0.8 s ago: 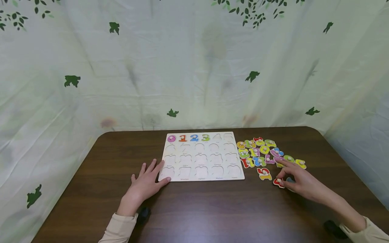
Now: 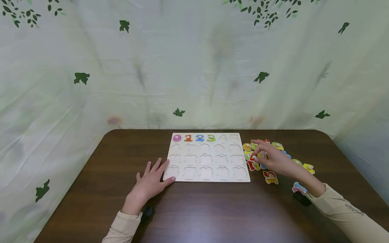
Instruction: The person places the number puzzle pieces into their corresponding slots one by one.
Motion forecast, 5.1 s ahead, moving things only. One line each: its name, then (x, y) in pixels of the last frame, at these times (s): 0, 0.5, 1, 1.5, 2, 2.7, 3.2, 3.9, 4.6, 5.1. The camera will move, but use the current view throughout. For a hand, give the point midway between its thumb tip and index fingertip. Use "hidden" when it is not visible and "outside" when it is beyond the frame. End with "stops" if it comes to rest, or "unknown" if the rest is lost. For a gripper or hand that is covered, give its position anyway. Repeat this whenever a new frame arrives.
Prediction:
red number 4 puzzle piece: (253, 159) (232, 142) (223, 138) stops
right hand: (247, 158) (227, 143) (219, 137) (218, 138) (224, 133) (252, 145) (277, 163) (292, 184) (300, 179) (304, 167)

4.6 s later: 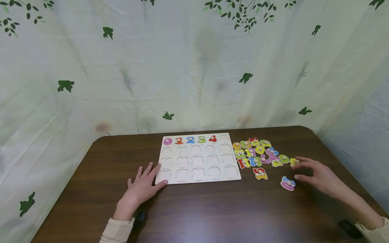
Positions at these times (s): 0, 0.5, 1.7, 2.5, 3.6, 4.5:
yellow number 5 puzzle piece: (294, 162) (294, 163) (267, 149) (225, 138) stops
right hand: (287, 173) (290, 162) (261, 149) (221, 138) (222, 135) (247, 135)

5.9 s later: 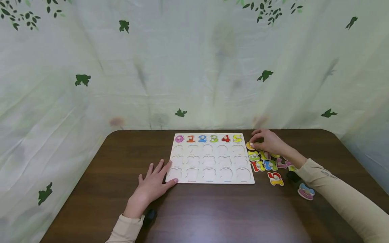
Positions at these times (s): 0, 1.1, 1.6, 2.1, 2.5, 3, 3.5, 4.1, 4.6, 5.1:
orange number 6 puzzle piece: (250, 146) (213, 146) (188, 147) (179, 149) stops
right hand: (245, 145) (207, 146) (183, 147) (173, 147) (171, 149) (172, 147) (184, 137) (216, 132) (242, 138) (270, 157)

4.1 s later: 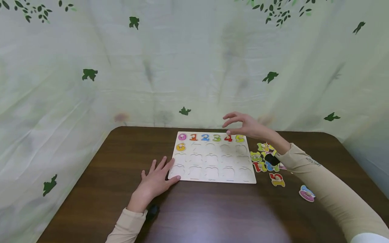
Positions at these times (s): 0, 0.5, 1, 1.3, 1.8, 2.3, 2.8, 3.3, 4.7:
pink number 7 puzzle piece: hidden (284, 165) (284, 165) (284, 165) (284, 165) (271, 156) (245, 151) (220, 146) (195, 146)
right hand: (219, 131) (246, 138) (272, 158) (277, 165) (276, 165) (265, 156) (241, 151) (217, 146) (192, 146)

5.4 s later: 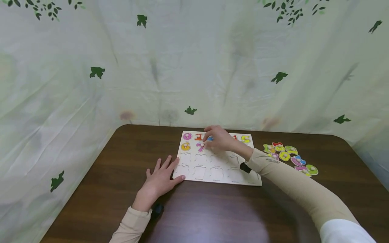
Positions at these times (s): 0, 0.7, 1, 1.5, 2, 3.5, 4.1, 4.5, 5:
yellow number 8 puzzle piece: (284, 156) (284, 156) (284, 156) (284, 156) (284, 156) (282, 154) (263, 155) (249, 151) (229, 146)
right hand: (199, 144) (224, 138) (244, 137) (270, 145) (288, 152) (276, 156) (259, 156) (245, 153) (225, 148)

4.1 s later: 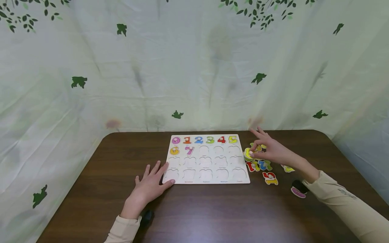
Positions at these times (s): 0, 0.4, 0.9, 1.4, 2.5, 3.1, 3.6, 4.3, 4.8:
yellow number 8 puzzle piece: (249, 154) (235, 151) (216, 148) (205, 149) stops
right hand: (246, 155) (232, 153) (213, 149) (202, 150) (202, 148) (220, 143) (240, 145) (268, 148) (289, 159)

